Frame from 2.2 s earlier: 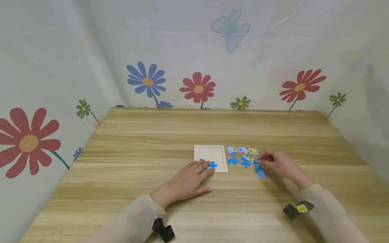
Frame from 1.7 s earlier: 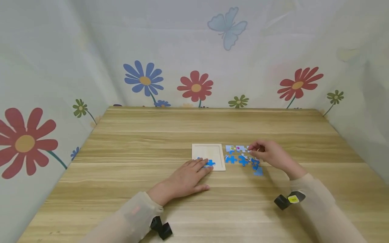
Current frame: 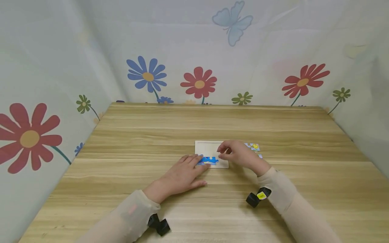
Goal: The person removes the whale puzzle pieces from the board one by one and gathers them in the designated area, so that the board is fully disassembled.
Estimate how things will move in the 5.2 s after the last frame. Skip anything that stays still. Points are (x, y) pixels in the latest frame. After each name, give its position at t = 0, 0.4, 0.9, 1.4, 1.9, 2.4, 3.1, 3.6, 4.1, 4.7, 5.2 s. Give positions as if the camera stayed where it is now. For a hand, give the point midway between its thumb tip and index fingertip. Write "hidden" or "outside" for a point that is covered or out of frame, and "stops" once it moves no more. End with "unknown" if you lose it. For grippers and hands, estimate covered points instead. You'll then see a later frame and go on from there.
blue whale puzzle edge piece: (213, 161) (213, 161) (212, 161) (212, 161) (212, 161) (212, 159) (220, 153) (230, 152) (236, 152) (242, 158) (246, 164)
right hand: (215, 154) (212, 155) (210, 157) (210, 158) (210, 157) (210, 154) (219, 148) (229, 147) (234, 147) (240, 153) (244, 158)

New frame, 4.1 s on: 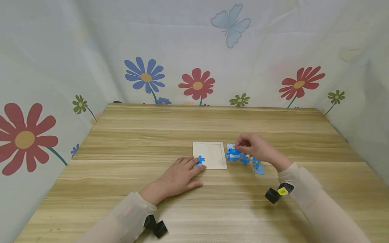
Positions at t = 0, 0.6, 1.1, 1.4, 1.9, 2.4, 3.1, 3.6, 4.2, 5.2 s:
blue whale puzzle edge piece: (234, 153) (240, 159) (244, 165) (246, 167) stops
right hand: (233, 148) (238, 154) (242, 159) (243, 162) (244, 163) (243, 165) (241, 159) (234, 154) (231, 152) (215, 151)

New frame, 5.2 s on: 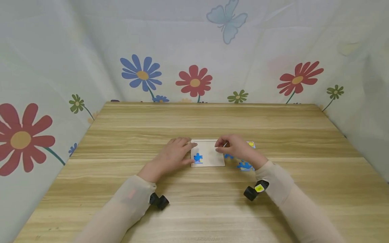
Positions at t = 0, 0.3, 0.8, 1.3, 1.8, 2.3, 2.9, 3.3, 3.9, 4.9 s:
blue whale puzzle corner piece: (198, 159) (198, 159) (198, 159) (197, 159) (197, 158) (197, 157) (198, 158) (200, 155) (209, 153) (223, 157)
right hand: (212, 149) (206, 150) (196, 154) (195, 155) (195, 155) (196, 154) (195, 152) (198, 150) (206, 147) (219, 149)

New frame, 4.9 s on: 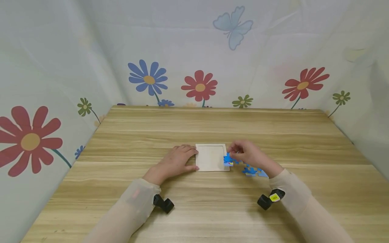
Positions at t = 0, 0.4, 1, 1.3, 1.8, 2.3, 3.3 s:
blue whale puzzle corner piece: (229, 161) (233, 163) (235, 167) (235, 169) stops
right hand: (225, 153) (229, 156) (232, 159) (232, 161) (232, 163) (232, 163) (229, 156)

